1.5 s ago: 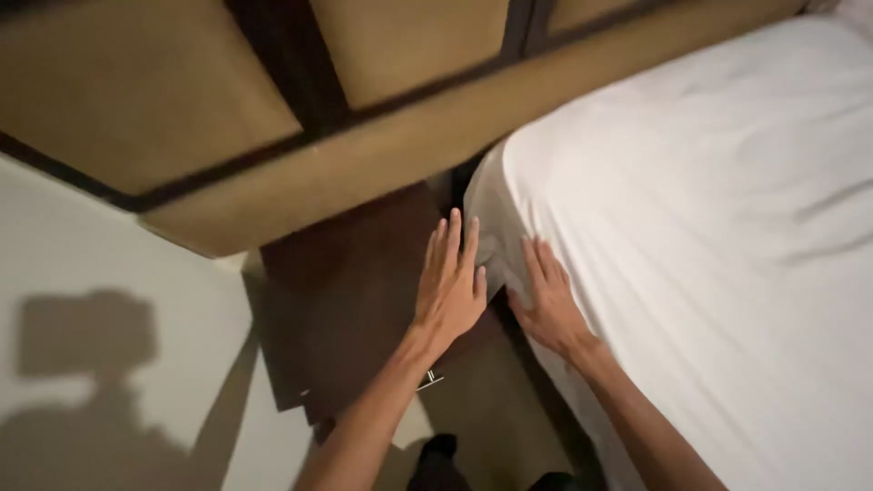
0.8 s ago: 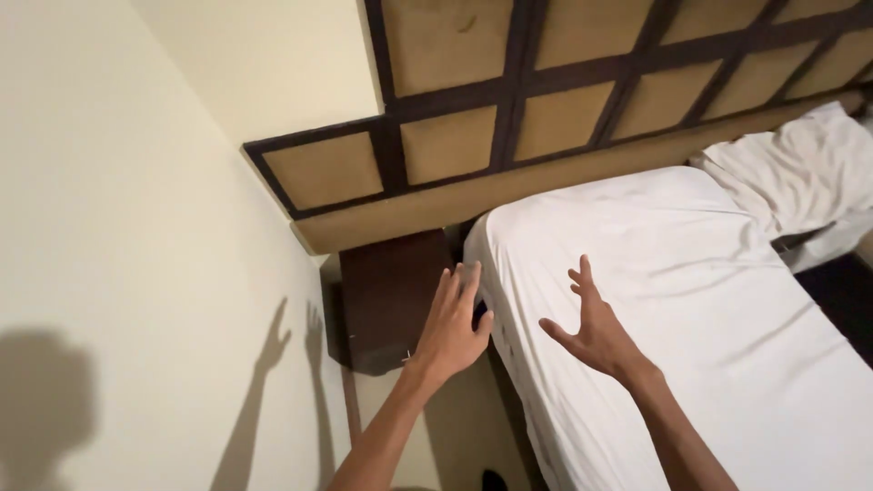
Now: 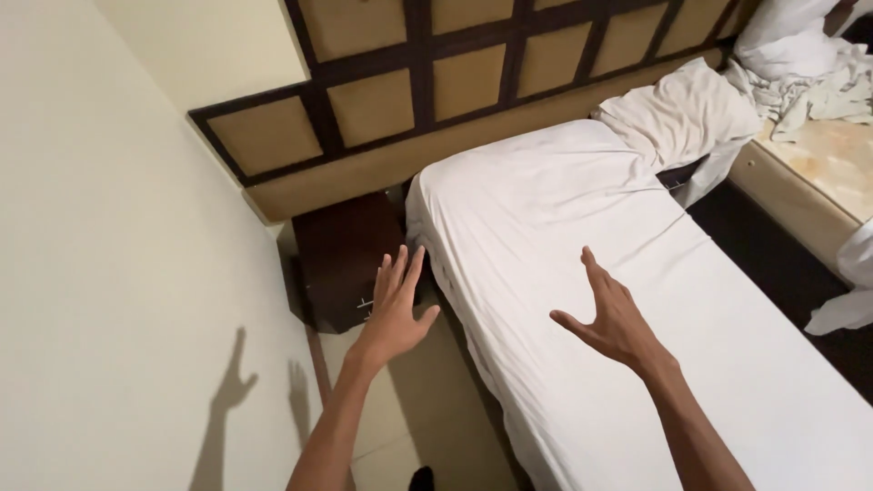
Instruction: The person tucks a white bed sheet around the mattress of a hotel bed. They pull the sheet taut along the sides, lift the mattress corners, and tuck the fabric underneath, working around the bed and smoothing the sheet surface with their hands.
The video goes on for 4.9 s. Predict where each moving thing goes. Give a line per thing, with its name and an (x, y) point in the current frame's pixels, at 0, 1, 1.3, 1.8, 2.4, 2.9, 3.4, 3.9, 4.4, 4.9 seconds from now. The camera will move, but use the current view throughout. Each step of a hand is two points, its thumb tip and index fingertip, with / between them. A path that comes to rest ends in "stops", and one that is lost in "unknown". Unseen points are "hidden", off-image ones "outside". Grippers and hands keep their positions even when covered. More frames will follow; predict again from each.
white bed sheet: (628, 307) (628, 307) (628, 307) (628, 307) (628, 307) (628, 307) (562, 321) (562, 302) (555, 315) (557, 318)
left hand: (436, 311)/(420, 250) (443, 299)/(434, 253) (440, 305)/(430, 261) (436, 305)/(427, 262) (394, 303)/(391, 270) (382, 323)/(394, 301) (394, 315)/(397, 314) (403, 303)/(409, 288) (396, 317)/(401, 311) (394, 325)/(400, 311)
right hand: (551, 318)/(585, 246) (542, 309)/(568, 255) (545, 308)/(575, 255) (534, 307)/(561, 255) (465, 314)/(491, 277) (420, 342)/(429, 316) (414, 337)/(410, 319) (439, 330)/(425, 309) (414, 334)/(415, 323) (413, 344)/(404, 313)

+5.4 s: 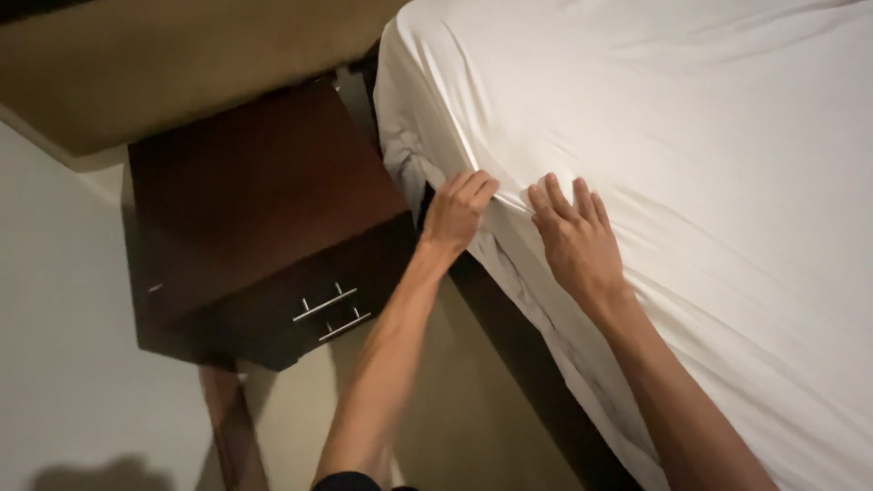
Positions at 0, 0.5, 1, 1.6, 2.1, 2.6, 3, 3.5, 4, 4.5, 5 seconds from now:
white bed sheet: (675, 191) (667, 172) (650, 176) (639, 182) (650, 182) (631, 180) (614, 197) (606, 210) (619, 212) (653, 237) (715, 238)
left hand: (481, 196)/(492, 187) (475, 155)/(484, 125) (474, 131)/(483, 121) (477, 142)/(487, 137) (436, 128)/(456, 122) (462, 187)/(473, 181) (445, 184)/(451, 181) (473, 207)/(485, 195) (464, 219)/(471, 207) (529, 256)/(536, 245) (519, 251)/(538, 241)
right hand: (539, 221)/(535, 187) (518, 210)/(527, 155) (499, 170)/(500, 126) (501, 182)/(496, 142) (484, 207)/(479, 153) (489, 234)/(494, 181) (506, 221)/(496, 186) (514, 234)/(509, 216) (495, 234)/(497, 215) (563, 287)/(555, 253) (567, 281)/(570, 270)

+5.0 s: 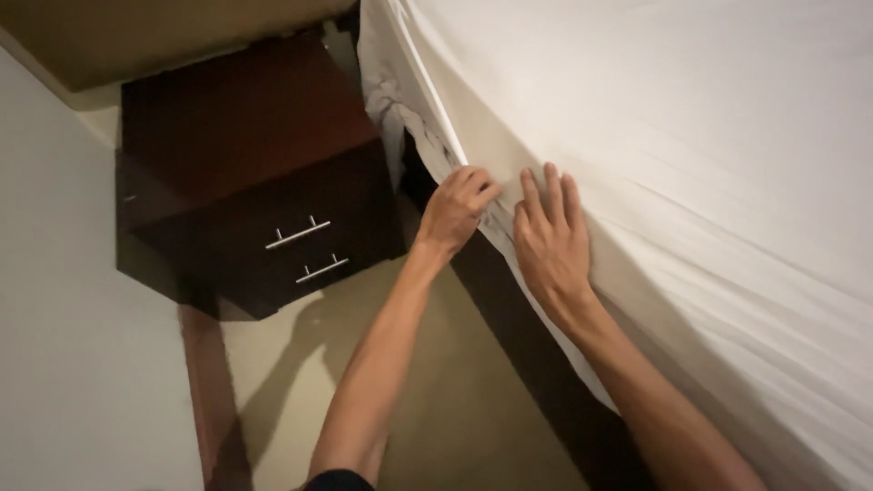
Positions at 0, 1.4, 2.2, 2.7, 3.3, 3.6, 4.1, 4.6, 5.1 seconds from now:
white bed sheet: (668, 157) (628, 200) (694, 247) (709, 252) (642, 251) (674, 273) (766, 344) (746, 352) (685, 363)
left hand: (479, 199)/(496, 185) (454, 194)/(468, 189) (502, 237)/(513, 231) (521, 235)/(522, 217) (533, 274)/(519, 234) (543, 284)/(545, 273) (532, 302)/(549, 295) (559, 323)/(580, 310) (496, 339)/(501, 326)
right hand: (527, 221)/(530, 209) (503, 243)/(490, 217) (565, 290)/(555, 274) (554, 277)/(546, 254) (548, 317)/(539, 289) (566, 314)/(565, 300) (571, 346)/(569, 318) (606, 359)/(604, 333) (530, 378)/(526, 348)

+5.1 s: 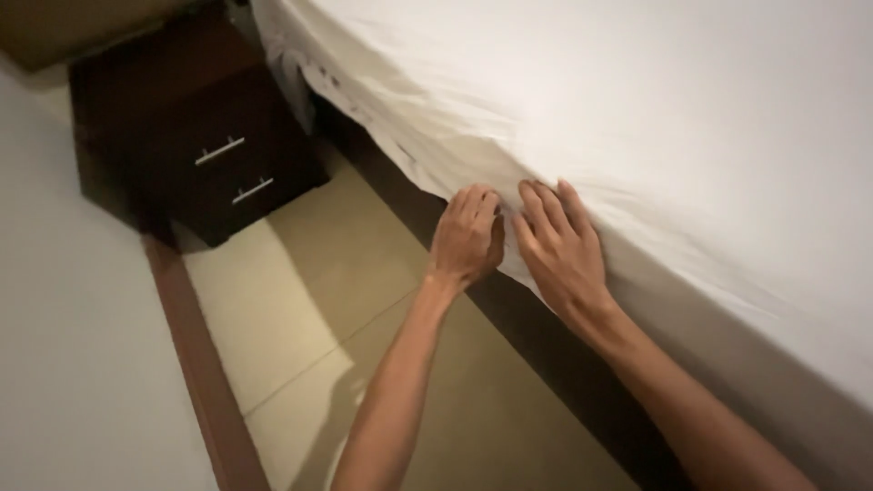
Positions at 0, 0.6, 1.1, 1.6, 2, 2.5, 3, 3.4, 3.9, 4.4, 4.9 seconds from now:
white bed sheet: (648, 157) (596, 99) (689, 132) (718, 155) (737, 185) (733, 162) (743, 205) (776, 207) (791, 215) (784, 233) (794, 243)
left hand: (496, 217)/(497, 202) (496, 193)/(491, 175) (505, 204)/(528, 184) (564, 223)/(564, 205) (572, 230)/(567, 195) (538, 234)/(543, 212) (546, 219)/(559, 205) (550, 228)/(563, 224) (571, 235)/(565, 225) (551, 246)/(551, 234) (558, 249)/(583, 226)
right hand: (536, 232)/(524, 208) (540, 215)/(528, 198) (582, 231)/(575, 218) (595, 229)/(592, 218) (591, 216)/(584, 212) (560, 240)/(550, 217) (617, 265)/(624, 249) (609, 260)/(628, 252) (606, 265)/(623, 248) (605, 296)/(628, 272) (621, 270)/(619, 258)

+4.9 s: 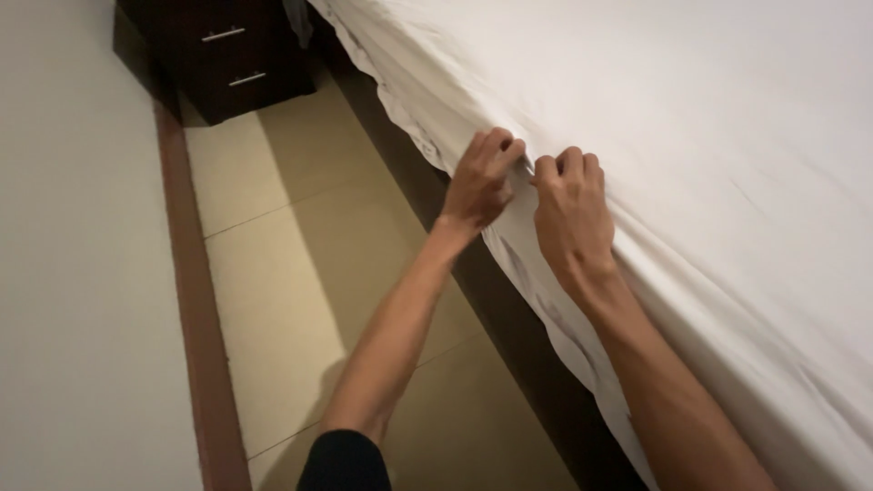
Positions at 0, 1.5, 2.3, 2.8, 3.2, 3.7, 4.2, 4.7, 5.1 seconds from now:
white bed sheet: (675, 164) (648, 170) (712, 170) (720, 158) (707, 160) (665, 183) (679, 193) (665, 168) (704, 168)
left hand: (500, 170)/(519, 147) (523, 176)/(527, 158) (540, 173)/(558, 162) (550, 205)/(546, 163) (560, 191)/(558, 150) (530, 196)/(538, 190) (532, 203)/(535, 201) (591, 170)/(577, 183) (605, 198)/(617, 183)
right hand: (542, 182)/(543, 173) (533, 227)/(528, 194) (566, 186)/(577, 187) (570, 177)/(567, 151) (578, 200)/(581, 164) (554, 217)/(569, 215) (557, 228)/(569, 226) (624, 259)/(651, 248) (626, 212)/(635, 215)

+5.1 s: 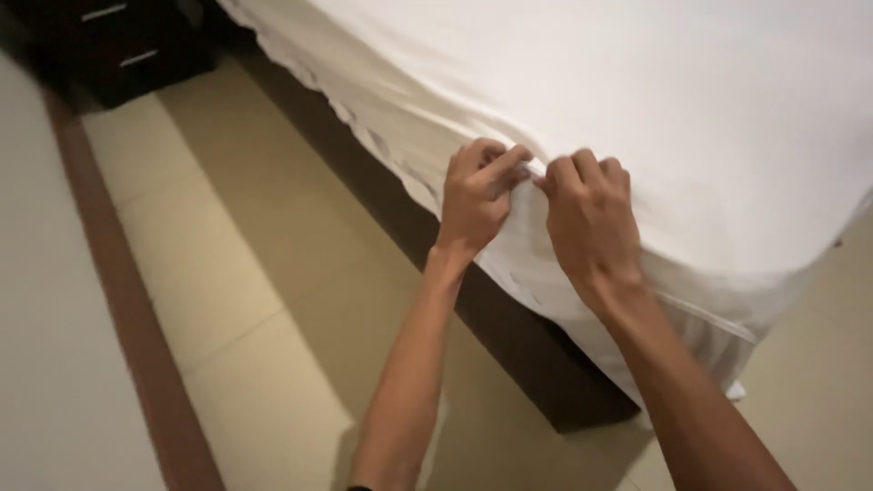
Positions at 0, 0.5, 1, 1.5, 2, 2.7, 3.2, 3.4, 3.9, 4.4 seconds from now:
white bed sheet: (600, 123) (674, 106) (635, 110) (604, 132) (606, 143) (631, 162) (569, 162) (555, 163) (605, 171) (728, 186)
left hand: (520, 172)/(527, 155) (544, 166)/(557, 157) (532, 198)/(526, 175) (530, 229)/(528, 193) (516, 232)/(519, 212) (491, 238)/(507, 223) (501, 246)/(488, 231) (534, 273)/(528, 248) (585, 260)/(615, 243) (631, 239)/(655, 233)
right hand: (541, 180)/(551, 181) (573, 172)/(582, 174) (543, 182)/(555, 184) (563, 225)/(571, 219) (571, 256)/(560, 234) (554, 255)/(549, 247) (570, 293)/(575, 281) (581, 320)/(594, 303) (656, 286)/(668, 288) (709, 275)/(741, 261)

